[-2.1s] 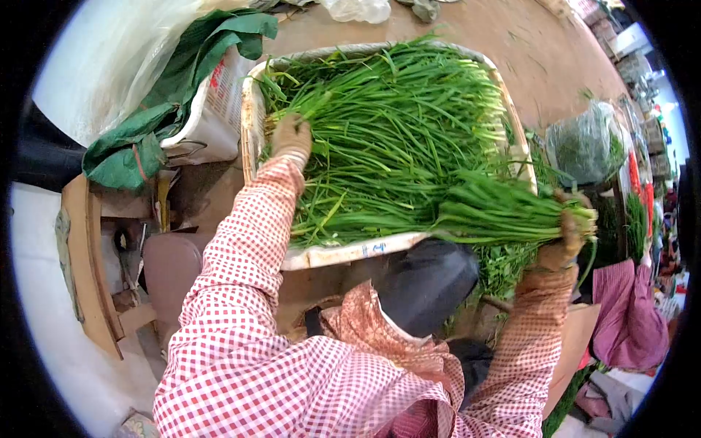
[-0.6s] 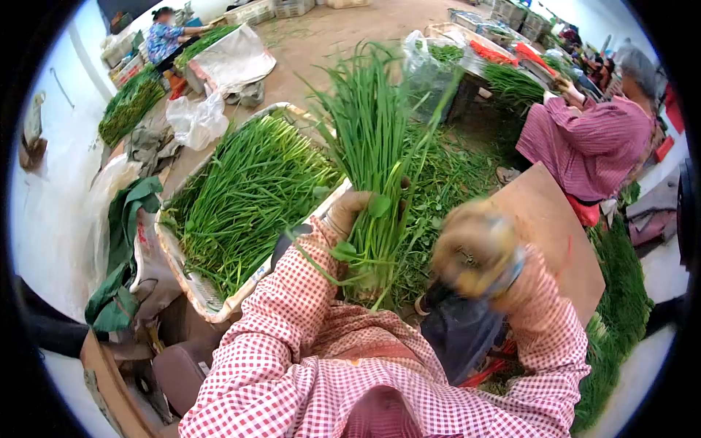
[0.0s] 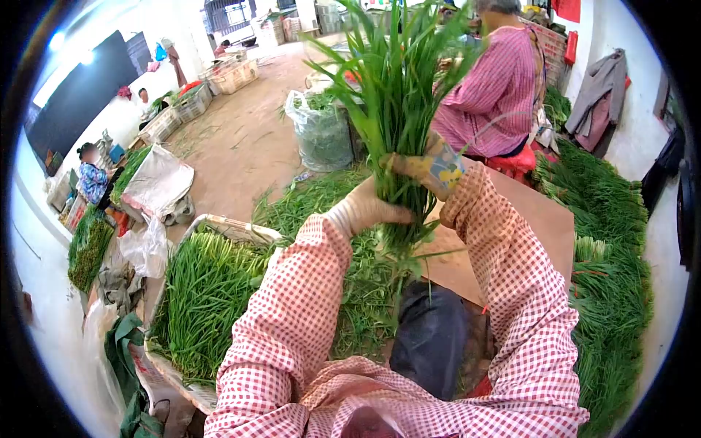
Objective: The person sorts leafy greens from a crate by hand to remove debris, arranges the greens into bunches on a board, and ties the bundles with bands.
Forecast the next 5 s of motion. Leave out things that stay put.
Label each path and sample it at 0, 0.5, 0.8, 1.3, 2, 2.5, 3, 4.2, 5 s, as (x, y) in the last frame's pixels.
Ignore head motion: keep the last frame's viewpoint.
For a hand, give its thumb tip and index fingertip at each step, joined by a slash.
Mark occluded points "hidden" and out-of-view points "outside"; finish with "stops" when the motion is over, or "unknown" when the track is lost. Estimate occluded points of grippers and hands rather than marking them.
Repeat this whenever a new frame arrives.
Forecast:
bunch of long leafy greens: (401, 126) (396, 152) (310, 157) (292, 325) (318, 354) (325, 357) (301, 353) (311, 343) (314, 339)
handful of weeds and leaf scraps: hidden hidden hidden (361, 347) (351, 263) (387, 255) (431, 273) (321, 286) (307, 296)
left hand: (412, 220)/(414, 183) (382, 245)/(372, 196) (284, 244)/(301, 254) (302, 312)/(315, 296) (318, 403)/(330, 373) (326, 402)/(327, 375) (291, 388)/(312, 371) (307, 388)/(320, 363) (316, 376)/(319, 353)
right hand: (383, 161)/(377, 133) (379, 169)/(375, 133) (306, 200)/(290, 186) (322, 367)/(315, 345) (332, 275)/(330, 279) (387, 215)/(392, 220) (441, 285)/(439, 263) (315, 298)/(315, 295) (304, 292)/(303, 294)

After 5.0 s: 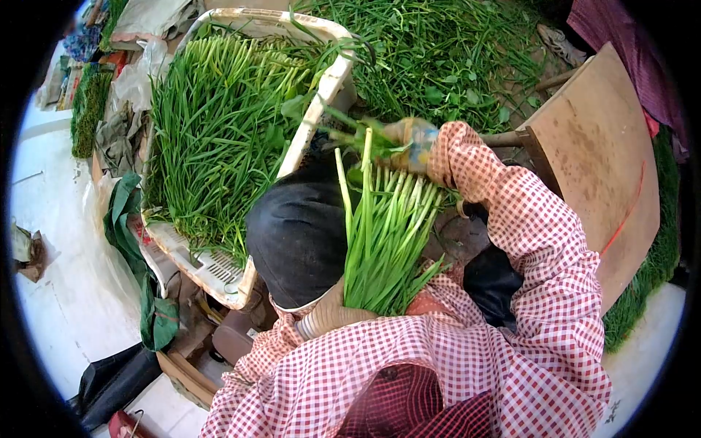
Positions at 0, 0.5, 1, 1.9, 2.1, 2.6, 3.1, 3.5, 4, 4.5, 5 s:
bunch of long leafy greens: (386, 243) (378, 253) (385, 252) (347, 264) (358, 276) (364, 282) (360, 269) (369, 266) (365, 270) (365, 263) (368, 253)
handful of weeds and leaf scraps: (372, 140) (470, 105) (442, 90) (497, 231) (430, 262) (427, 200) (476, 122) (410, 158) (466, 141) (408, 210) (392, 149)
left hand: (385, 321)/(387, 261) (369, 325)/(380, 272) (383, 324)/(381, 265) (333, 329)/(363, 285) (346, 340)/(374, 294) (361, 347)/(380, 293) (355, 339)/(367, 292) (366, 340)/(378, 288) (359, 334)/(366, 281) (370, 329)/(368, 276) (373, 320)/(369, 263)
right hand: (370, 135)/(365, 133) (461, 145)/(440, 114) (441, 126)/(423, 105) (477, 247)/(467, 223) (425, 267)/(397, 237) (427, 229)/(414, 194) (450, 146)/(440, 111) (390, 197)/(368, 167) (441, 142)/(434, 136) (394, 244)/(385, 233) (404, 136)/(392, 144)

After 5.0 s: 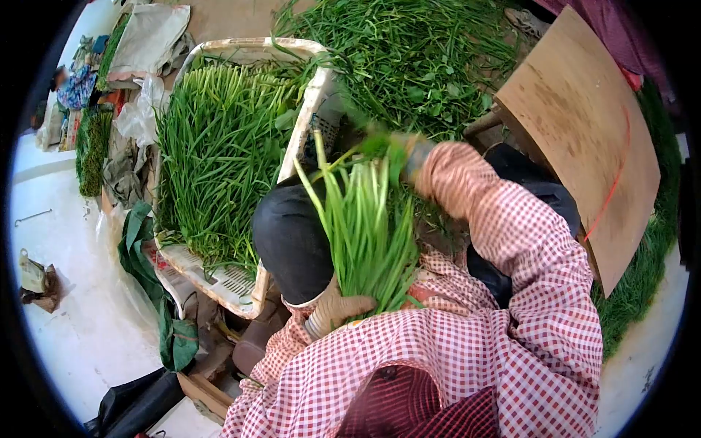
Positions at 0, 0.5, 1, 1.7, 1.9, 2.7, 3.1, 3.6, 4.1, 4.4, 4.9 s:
bunch of long leafy greens: (367, 241) hidden hidden hidden hidden hidden hidden hidden (391, 271) (386, 326) (430, 310)
single long green leaf: hidden hidden hidden hidden hidden (439, 119) (395, 132) hidden hidden hidden hidden
right hand: (387, 131)/(378, 140) (368, 163)/(367, 152) (407, 173)/(406, 162) (452, 142)/(448, 126) (423, 182)/(418, 181) (424, 103)/(422, 112) (395, 131)/(395, 126) (437, 192)/(397, 170) (407, 215)/(387, 134) (439, 235)/(438, 176) (472, 290)/(452, 185)

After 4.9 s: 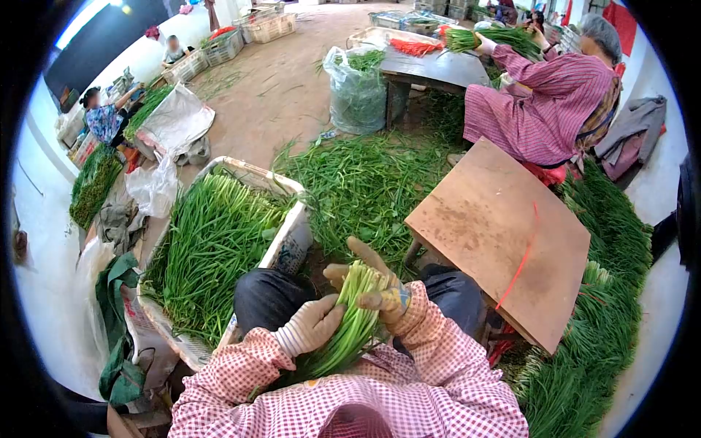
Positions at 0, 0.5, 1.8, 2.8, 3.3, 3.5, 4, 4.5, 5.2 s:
bunch of long leafy greens: (345, 328) (378, 240) (466, 175) (359, 238) (289, 263) (274, 262) (294, 246) (333, 229) (359, 263)
left hand: (341, 308)/(349, 302) (230, 261)/(225, 234) (443, 261)/(435, 206) (347, 238)/(373, 231) (290, 263)/(303, 236) (260, 262)/(276, 232) (319, 254)/(325, 245) (336, 262)/(346, 242) (305, 245)/(315, 238)
right hand: (360, 293)/(351, 248) (475, 157)/(468, 145) (447, 253)/(442, 199) (353, 224)/(349, 227) (344, 257)/(340, 255) (351, 326)/(347, 310) (353, 319)/(366, 255) (356, 305)/(369, 260) (468, 327)/(456, 304)

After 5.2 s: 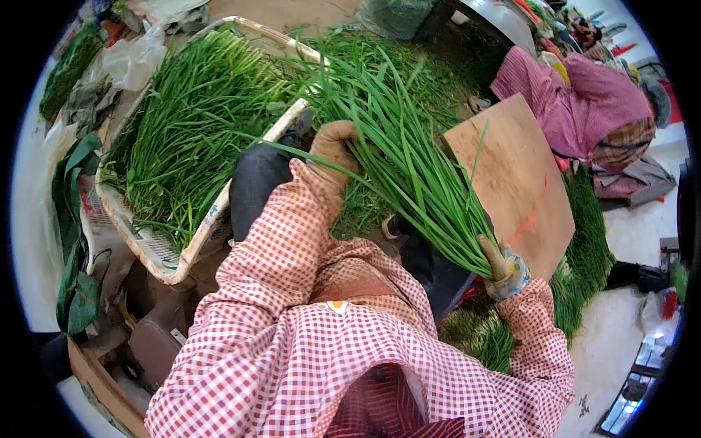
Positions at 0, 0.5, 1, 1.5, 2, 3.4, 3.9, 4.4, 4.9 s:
bunch of long leafy greens: (403, 164) (436, 208) (428, 251) (449, 38) (406, 75) (534, 184) (526, 188) (531, 183) (508, 170)
left hand: (351, 125)/(366, 120) (333, 104)/(337, 101) (422, 272)/(448, 257) (353, 233)/(360, 221) (461, 154)/(475, 146) (485, 265)/(512, 240) (487, 267)/(514, 244) (502, 263)/(517, 249) (383, 291)/(388, 280)
right hand: (482, 267)/(479, 239) (492, 298)/(480, 273) (481, 275)/(502, 282) (522, 78)/(514, 79) (487, 161)/(478, 133) (533, 257)/(544, 235) (522, 260)/(548, 243) (525, 249)/(550, 240) (399, 114)/(403, 82)

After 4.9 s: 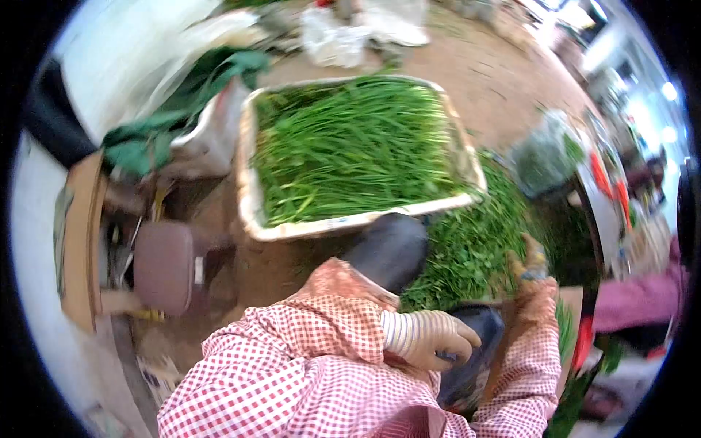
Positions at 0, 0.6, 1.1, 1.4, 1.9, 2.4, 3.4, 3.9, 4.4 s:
bunch of long leafy greens: hidden (299, 117) (293, 126) (298, 139) (290, 140) (285, 155) (298, 159) (283, 165) (274, 142)
left hand: (447, 364)/(456, 358) (295, 218)/(289, 218) (296, 218)/(291, 212) (294, 211)/(289, 204) (288, 154)/(273, 172) (279, 164)/(280, 181) (320, 200)/(318, 188) (297, 171)/(294, 170) (305, 156)/(301, 145)
right hand: (507, 259)/(523, 239) (330, 159)/(318, 122) (306, 143)/(299, 116) (313, 158)/(306, 127) (315, 155)/(300, 133) (310, 170)/(296, 153) (284, 172)/(279, 144) (261, 162)/(273, 151) (271, 134)/(277, 121)

